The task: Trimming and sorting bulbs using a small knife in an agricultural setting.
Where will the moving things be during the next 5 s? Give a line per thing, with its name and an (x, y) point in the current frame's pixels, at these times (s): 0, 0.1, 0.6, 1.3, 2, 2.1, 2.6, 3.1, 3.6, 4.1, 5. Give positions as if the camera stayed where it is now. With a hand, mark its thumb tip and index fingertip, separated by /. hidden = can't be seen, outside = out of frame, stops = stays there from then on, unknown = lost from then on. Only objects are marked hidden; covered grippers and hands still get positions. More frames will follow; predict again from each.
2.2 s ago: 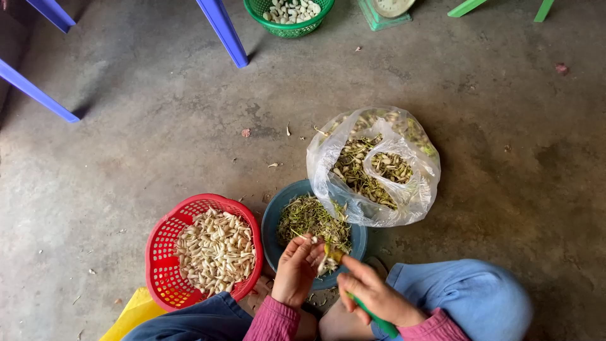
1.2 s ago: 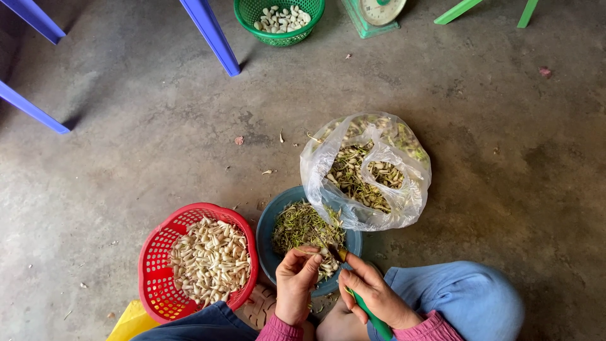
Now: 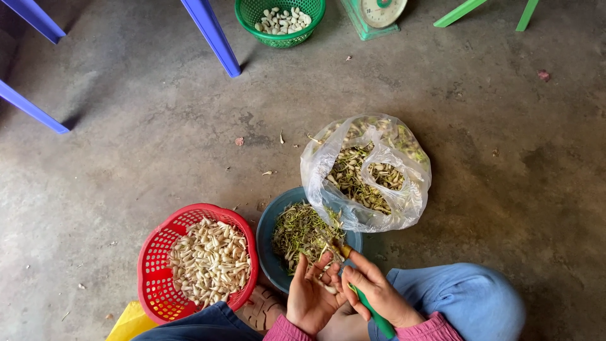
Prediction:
small green-handled knife: (352, 284) (353, 281) (345, 287) (343, 284) (351, 291) (343, 284) (350, 290) (348, 283) (346, 292) (340, 281) (341, 290)
small white bulb with stem: (323, 276) (323, 263) (312, 261) (315, 262) (323, 256) (317, 259) (322, 257) (321, 256) (320, 256) (312, 259) hidden
left hand: (300, 255)/(328, 255) (309, 255)/(325, 247) (318, 261)/(316, 257) (318, 262)/(316, 260) (318, 262)/(316, 259) (320, 264)/(317, 260) (317, 262)/(314, 259) (318, 263)/(314, 258) (316, 262)/(314, 258) (315, 258)/(316, 255) (232, 280)/(227, 254)
right hand: (348, 270)/(333, 245) (349, 269)/(333, 246) (338, 277)/(329, 250) (335, 281)/(328, 250) (344, 275)/(331, 252) (336, 281)/(329, 252) (344, 275)/(328, 257) (345, 274)/(329, 256) (339, 281)/(327, 250) (337, 281)/(325, 267) (335, 280)/(333, 255)

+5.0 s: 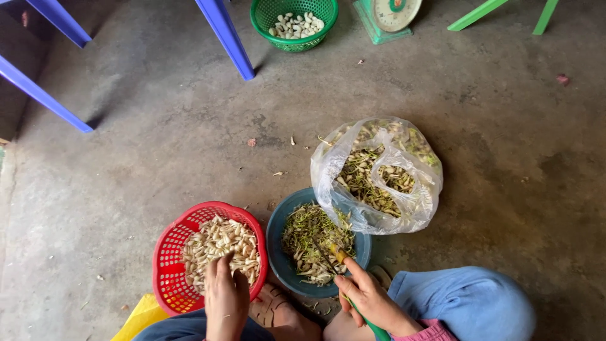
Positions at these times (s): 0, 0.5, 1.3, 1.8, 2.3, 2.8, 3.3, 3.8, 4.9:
left hand: (237, 278)/(232, 253) (300, 258)/(314, 245) (309, 265)/(314, 260) (308, 264)/(316, 259) (315, 270)/(321, 265) (313, 268)/(309, 261) (312, 268)/(311, 262) (313, 267)/(311, 263) (299, 259)/(299, 254)
right hand: (339, 280)/(337, 255) (329, 291)/(318, 267) (347, 277)/(329, 261) (345, 280)/(327, 259) (342, 279)/(328, 257) (337, 284)/(325, 255) (339, 279)/(333, 248) (337, 283)/(335, 254) (339, 272)/(334, 242)

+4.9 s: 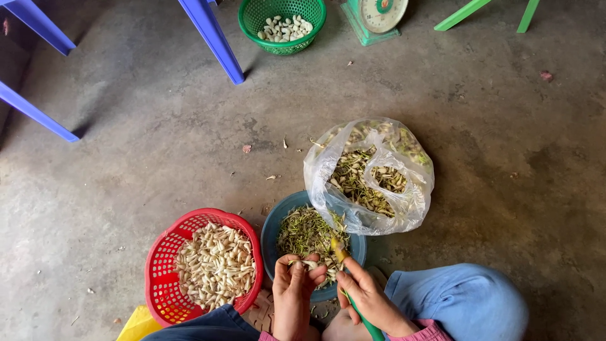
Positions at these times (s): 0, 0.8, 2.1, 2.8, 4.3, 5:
small green-handled knife: (350, 299) (342, 295) (348, 290) (338, 291) (347, 294) (349, 303)
left hand: (297, 265)/(297, 259) (308, 272)/(307, 267) (301, 266)/(298, 258) (314, 287)/(319, 276) (317, 268)/(315, 256) (315, 275)/(316, 271)
right hand: (337, 276)/(332, 246) (335, 284)/(325, 261) (338, 276)/(332, 251) (329, 286)/(322, 260) (339, 277)/(324, 266) (340, 287)/(323, 264)

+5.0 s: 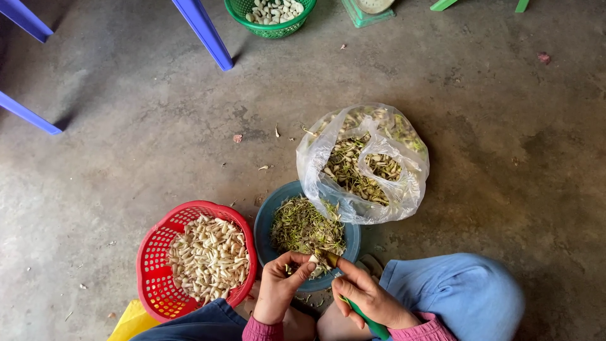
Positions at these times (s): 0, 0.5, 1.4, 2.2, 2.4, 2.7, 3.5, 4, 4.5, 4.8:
small green-handled knife: (347, 296) (348, 298) (343, 288) (347, 275) (346, 285) (344, 289) (338, 280) (347, 277) (345, 295) (338, 305)
small white bulb with stem: (312, 260) (315, 261) (300, 255) (320, 257) (310, 257) (306, 251) (303, 263) (308, 248) (298, 259) hidden
left hand: (312, 267)/(313, 264) (315, 269)/(315, 266) (293, 247)/(294, 248) (319, 263)/(323, 247) (311, 258)/(311, 249) (307, 256)/(307, 233) (313, 263)/(313, 262) (308, 256)/(312, 241) (309, 267)/(307, 254) (305, 288)/(308, 278)
right hand: (338, 281)/(320, 257) (337, 279)/(323, 255) (338, 275)/(327, 251) (343, 262)/(335, 272) (337, 270)/(327, 270) (333, 276)/(322, 252) (331, 283)/(321, 256) (340, 267)/(333, 238) (333, 281)/(319, 258) (325, 287)/(312, 266)

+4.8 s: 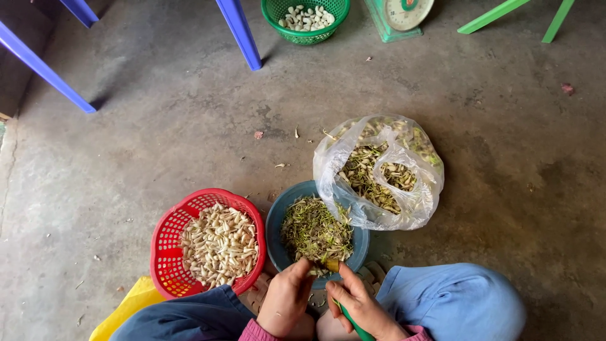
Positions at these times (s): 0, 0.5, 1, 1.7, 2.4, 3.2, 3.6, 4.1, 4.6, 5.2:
left hand: (309, 283)/(313, 274) (275, 255)/(285, 238) (319, 275)/(318, 259) (307, 264)/(305, 261) (313, 274)/(313, 274) (312, 278)/(312, 275) (313, 268)/(315, 263) (307, 265)/(317, 262) (306, 264)/(310, 259) (309, 271)/(311, 263)
right hand: (329, 284)/(318, 263) (336, 278)/(328, 261) (334, 283)/(324, 266) (332, 285)/(322, 262) (339, 286)/(324, 265) (337, 287)/(323, 266) (334, 286)/(326, 259) (340, 280)/(329, 258) (332, 288)/(321, 271) (328, 286)/(320, 263)

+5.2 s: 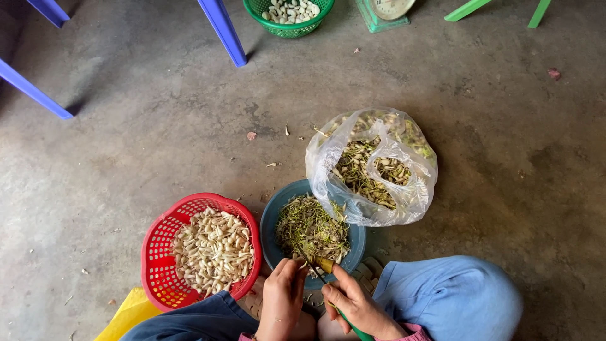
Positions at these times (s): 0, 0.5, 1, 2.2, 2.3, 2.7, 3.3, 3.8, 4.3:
small green-handled knife: (333, 296) (313, 310) (328, 293) (334, 297) (334, 297) (335, 297) (333, 291) (330, 295) (321, 286)
left hand: (305, 273)/(306, 264) (288, 290)/(287, 275) (255, 262)/(257, 242) (306, 269)/(304, 259) (306, 269)/(304, 260) (308, 272)/(305, 263) (298, 265)/(308, 257) (284, 258)/(295, 253) (299, 275)/(302, 268)
right hand: (325, 288)/(315, 264) (303, 294)/(294, 278) (322, 276)/(312, 266) (329, 282)/(316, 264) (329, 282)/(316, 262) (329, 281)/(318, 258) (328, 281)/(318, 256) (325, 284)/(322, 292) (319, 291)/(316, 264)

